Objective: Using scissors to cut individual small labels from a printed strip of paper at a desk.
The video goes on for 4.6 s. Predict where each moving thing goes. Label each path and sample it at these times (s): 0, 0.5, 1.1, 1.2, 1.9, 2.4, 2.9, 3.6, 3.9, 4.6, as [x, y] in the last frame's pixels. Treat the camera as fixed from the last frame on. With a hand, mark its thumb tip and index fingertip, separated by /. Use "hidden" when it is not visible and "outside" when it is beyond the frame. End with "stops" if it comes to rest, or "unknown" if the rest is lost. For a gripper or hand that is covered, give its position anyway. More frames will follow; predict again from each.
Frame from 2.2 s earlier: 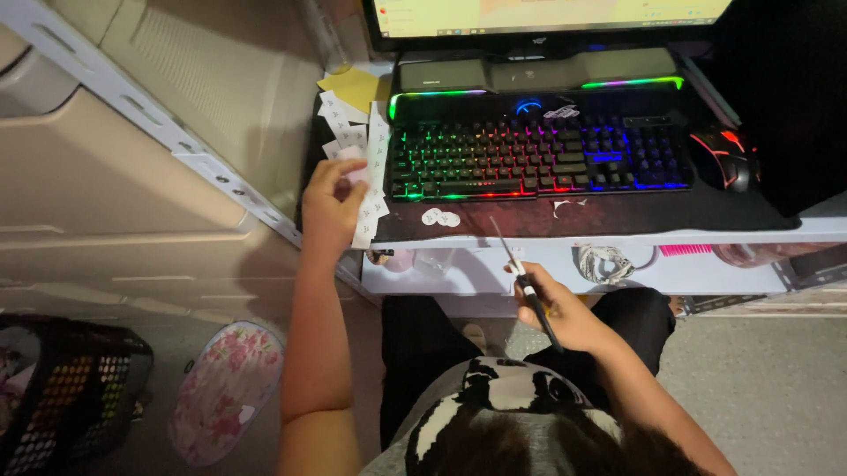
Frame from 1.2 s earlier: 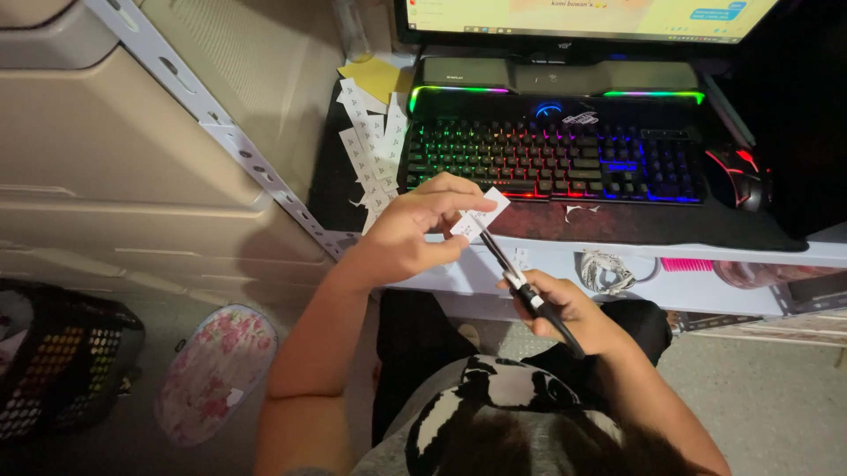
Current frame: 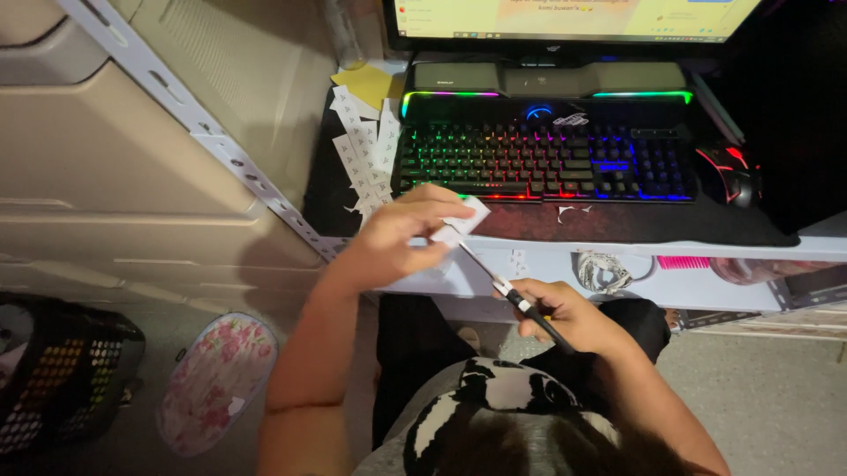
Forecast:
black-handled scissors: [507, 290] [519, 288] [521, 289] [523, 289] [536, 280] [521, 281] stops
small white printed label: [472, 212] [381, 201] [397, 202] [411, 205] [486, 228] [501, 246] stops
short white printed paper strip: [447, 235] [366, 198] [370, 199] [371, 199] stops
left hand: [446, 247]/[471, 215] [355, 216]/[364, 177] [400, 207]/[401, 189] [415, 206]/[412, 192] [483, 229]/[478, 206] [502, 245]/[488, 209] stops
right hand: [517, 333]/[499, 298] [523, 329]/[511, 295] [524, 329]/[514, 297] [524, 328]/[513, 295] [545, 340]/[512, 289] [527, 345]/[492, 287] [532, 345]/[489, 289] stops

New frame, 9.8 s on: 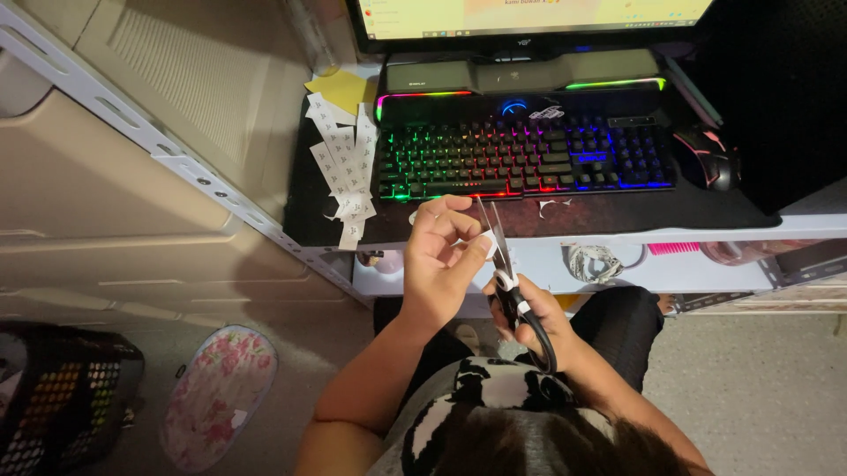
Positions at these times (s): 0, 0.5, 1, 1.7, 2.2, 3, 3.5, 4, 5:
left hand: [482, 240]/[467, 203] [480, 240]/[463, 202] [478, 240]/[461, 203] [479, 241]/[463, 202] [482, 238]/[462, 198] [483, 251]/[484, 254] [486, 249]/[484, 254] [480, 246]/[477, 251] [481, 245]/[477, 247]

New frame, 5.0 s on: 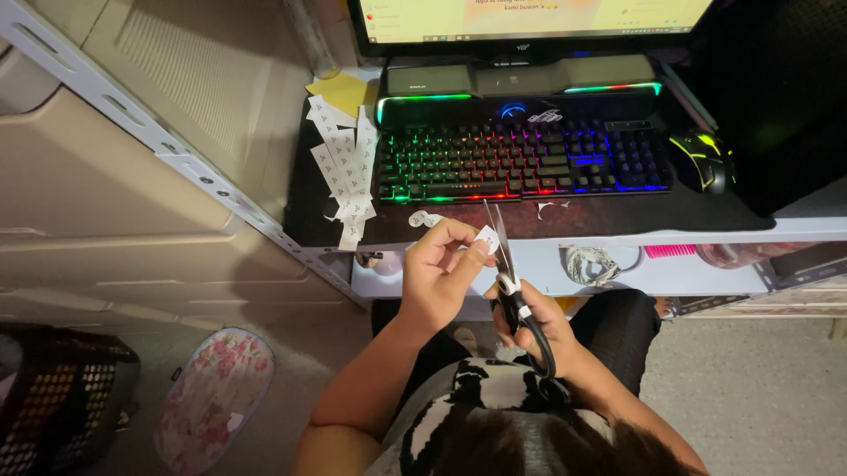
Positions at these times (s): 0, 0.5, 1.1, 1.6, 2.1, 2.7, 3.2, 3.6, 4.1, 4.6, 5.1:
black-handled scissors: [510, 284] [533, 230] [517, 151] [508, 157] [476, 144] [507, 136] [466, 151] [494, 139] [506, 137] [534, 166] [514, 278]
small white printed label: [486, 239] [389, 181] [416, 180] [428, 176] [423, 175] [424, 172] [436, 177] [448, 159] [419, 169] [445, 188] [482, 228]
left hand: [481, 245]/[477, 247] [383, 177]/[382, 181] [415, 180]/[412, 180] [428, 175]/[425, 171] [420, 176]/[415, 175] [420, 176]/[416, 174] [433, 176]/[432, 169] [442, 159]/[442, 152] [416, 171]/[414, 166] [439, 191]/[437, 190] [480, 229]/[480, 234]
right hand: [519, 342]/[488, 299] [518, 263]/[533, 224] [510, 191]/[528, 144] [499, 199]/[514, 150] [494, 183]/[489, 134] [506, 183]/[516, 134] [477, 198]/[470, 147] [506, 185]/[503, 134] [516, 182]/[517, 130] [517, 211]/[539, 164] [508, 331]/[486, 280]

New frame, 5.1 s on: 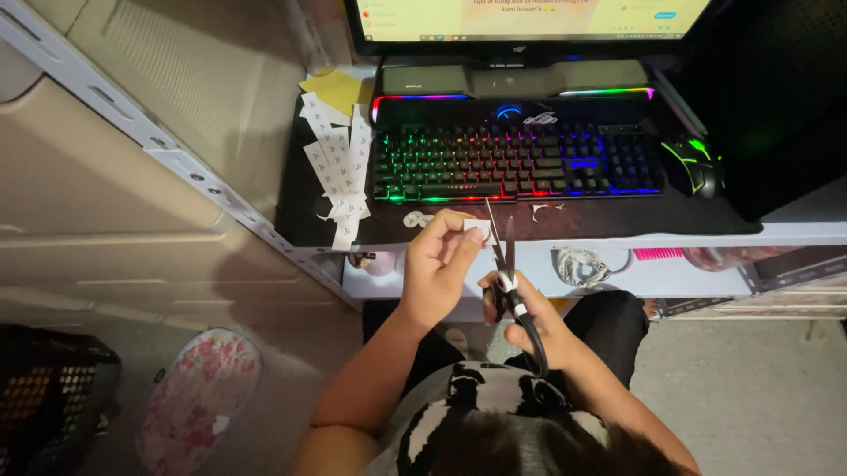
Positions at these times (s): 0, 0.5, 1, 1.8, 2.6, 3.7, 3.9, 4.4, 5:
small white printed label: [478, 231] [457, 215] [478, 244] [487, 258] stops
left hand: [476, 233]/[476, 237] [451, 217]/[450, 220] [478, 247]/[472, 246] [489, 261]/[481, 262] [494, 259]/[488, 261] [490, 257]/[486, 260] stops
right hand: [502, 335]/[481, 284] [509, 354]/[488, 314] [510, 344]/[484, 307] [514, 345]/[485, 302] [520, 344]/[487, 304] stops

